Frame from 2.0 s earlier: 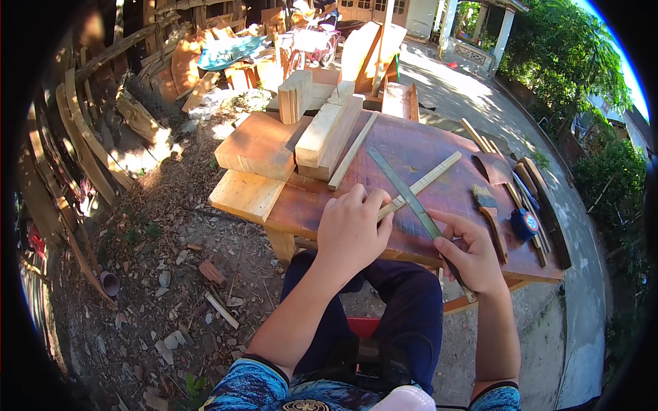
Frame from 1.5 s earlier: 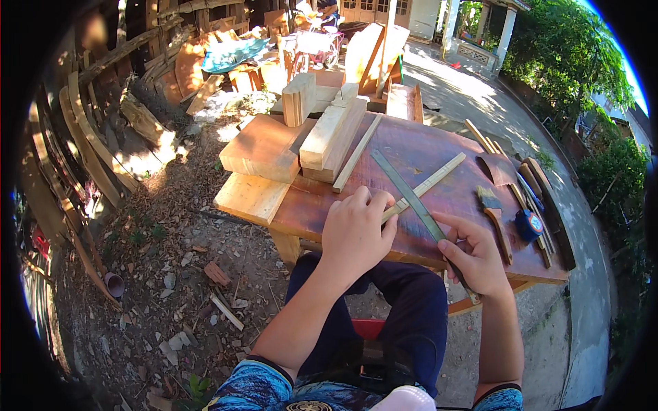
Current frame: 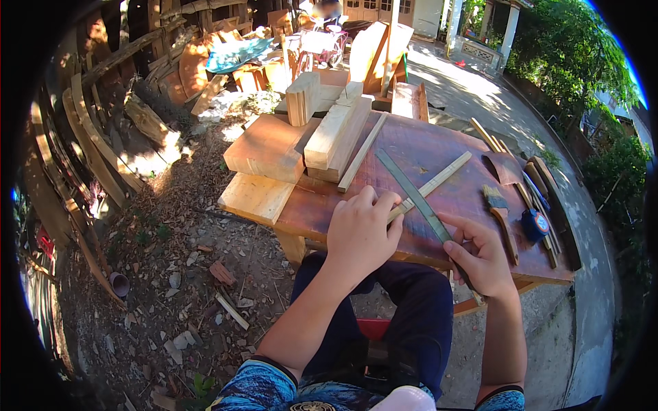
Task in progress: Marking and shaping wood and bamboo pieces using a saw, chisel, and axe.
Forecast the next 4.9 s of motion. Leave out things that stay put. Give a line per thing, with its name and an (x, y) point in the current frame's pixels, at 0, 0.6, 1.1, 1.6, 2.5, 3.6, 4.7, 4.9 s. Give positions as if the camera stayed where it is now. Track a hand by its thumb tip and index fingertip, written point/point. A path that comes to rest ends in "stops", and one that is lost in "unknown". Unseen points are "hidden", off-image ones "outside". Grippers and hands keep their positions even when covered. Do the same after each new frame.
metal saw blade: hidden hidden (431, 218) (433, 217) (437, 220) (446, 233) (456, 243) (442, 231)

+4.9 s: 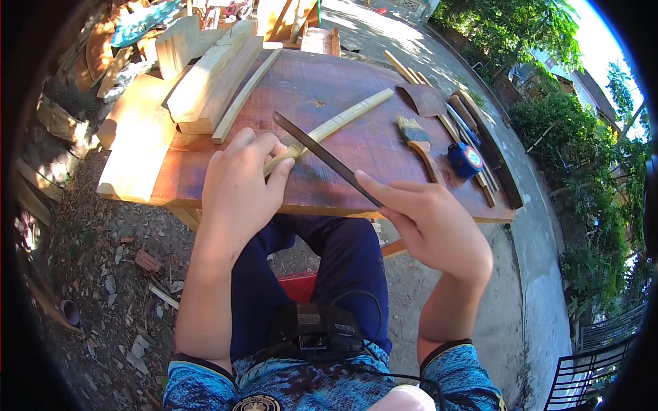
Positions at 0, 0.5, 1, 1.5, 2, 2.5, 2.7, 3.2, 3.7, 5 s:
metal saw blade: (345, 173) (336, 166) (327, 159) (313, 144) (326, 162) (315, 150) (332, 161) (315, 140) (360, 195) (377, 171)
thin marked wooden strip: (318, 135) (316, 134) (338, 142) (340, 146) (331, 135) (331, 135) (333, 134) (337, 133) (319, 142) (318, 139)
left hand: (287, 163)/(278, 159) (283, 162)/(276, 158) (289, 166)/(281, 158) (298, 169)/(287, 157) (301, 164)/(291, 147) (305, 167)/(292, 152) (306, 164)/(293, 153) (318, 165)/(301, 156) (297, 167)/(283, 162) (289, 165)/(275, 159)
right hand: (389, 210)/(358, 168) (371, 199)/(343, 159) (354, 190)/(331, 155) (348, 183)/(325, 144) (364, 195)/(336, 157) (366, 190)/(339, 153) (363, 189)/(341, 158) (363, 183)/(344, 150) (411, 241)/(390, 206) (409, 218)/(395, 176)

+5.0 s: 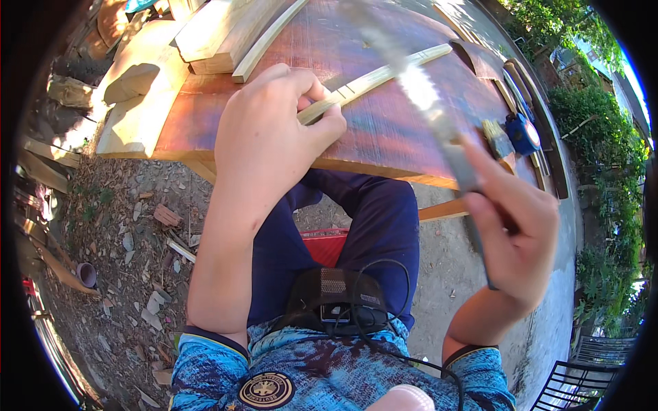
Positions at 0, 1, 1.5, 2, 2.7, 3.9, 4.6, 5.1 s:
metal saw blade: (442, 128) (455, 96) (471, 79) (476, 93) (480, 114) stops
thin marked wooden strip: (366, 82) (329, 75) (332, 65) outside (357, 101) (363, 112) stops
wooden-handled chisel: (525, 97) (525, 97) (525, 97) (525, 97) (525, 97) (567, 92) (403, 48) (404, 48)
left hand: (328, 111)/(311, 102) (287, 92)/(282, 78) (265, 92)/(269, 70) (156, 112)/(147, 88) (252, 111)/(264, 94) (280, 88)/(289, 75) (312, 43)/(337, 62) (334, 86)/(349, 79)
right hand: (472, 193)/(465, 139) (483, 131)/(488, 91) (492, 115)/(499, 83) (480, 100)/(492, 78) (545, 118)/(541, 110) (566, 87)/(555, 76) (340, 69)/(344, 62) (349, 64)/(353, 59)

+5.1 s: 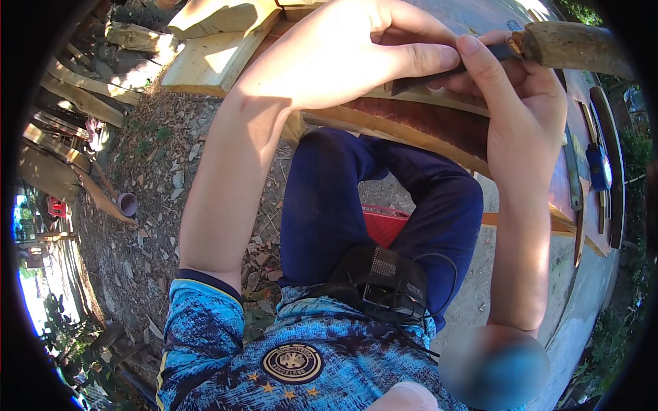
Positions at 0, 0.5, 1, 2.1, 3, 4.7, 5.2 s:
wooden-handled chisel: (519, 46) (524, 45) (517, 46) (472, 30) (493, 44) (501, 60) (506, 62)
long dark wooden mallet stick: (614, 162) (614, 162) (614, 162) (614, 162) (601, 319) hidden (578, 295)
left hand: (452, 62)/(462, 60) (460, 87)/(473, 50) (459, 99)/(468, 62) (433, 71)/(448, 58) (435, 78)/(442, 58) (444, 85)/(454, 62) (438, 85)/(446, 58)
right hand: (468, 46)/(468, 42) (476, 42)/(477, 38) (471, 35)/(469, 41) (630, 170)/(636, 165) unknown

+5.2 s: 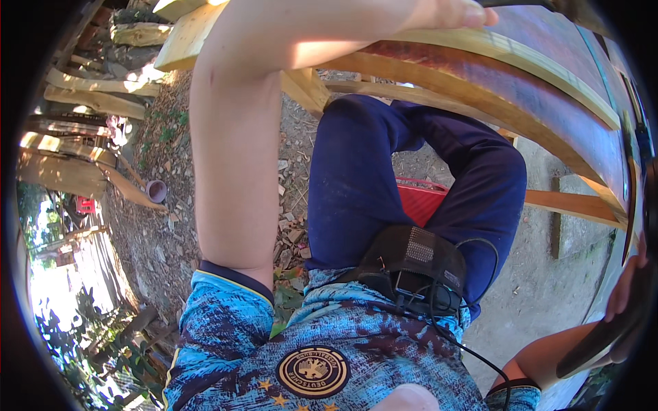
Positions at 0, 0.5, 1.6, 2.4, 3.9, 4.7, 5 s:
wooden-handled chisel: (555, 4) outside hidden hidden hidden hidden hidden
long dark wooden mallet stick: (629, 308) hidden hidden (615, 193) (521, 196) (522, 183) (525, 184)
left hand: (482, 20)/outside (460, 20)/outside outside (301, 40)/(294, 19) unknown

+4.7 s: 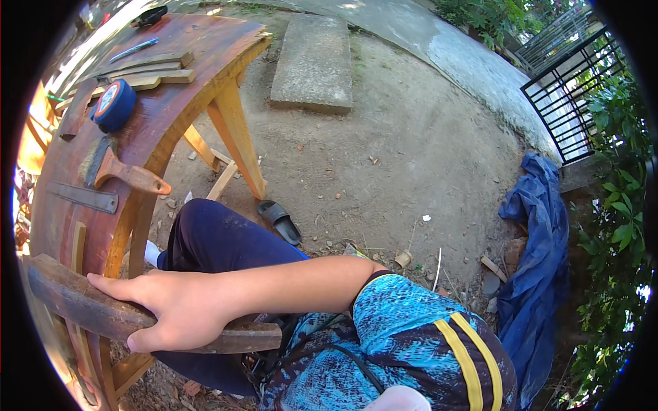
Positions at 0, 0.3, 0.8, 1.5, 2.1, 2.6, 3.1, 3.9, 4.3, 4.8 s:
wooden-handled chisel: hidden hidden (67, 351) hidden hidden hidden (54, 300) (51, 318) (57, 304) (40, 273)
long dark wooden mallet stick: (139, 323) (138, 322) (127, 316) (111, 301) (112, 276) (86, 263) (124, 267) (128, 263) (116, 223) (46, 220)
right hand: (142, 349)/(98, 270) (141, 348)/(96, 268) (142, 348)/(98, 271) (141, 343)/(112, 263) (145, 318)/(124, 265) (150, 315)/(121, 236) (144, 309)/(127, 231) (138, 310)/(129, 224) (127, 267)/(129, 198) (120, 266)/(124, 252)

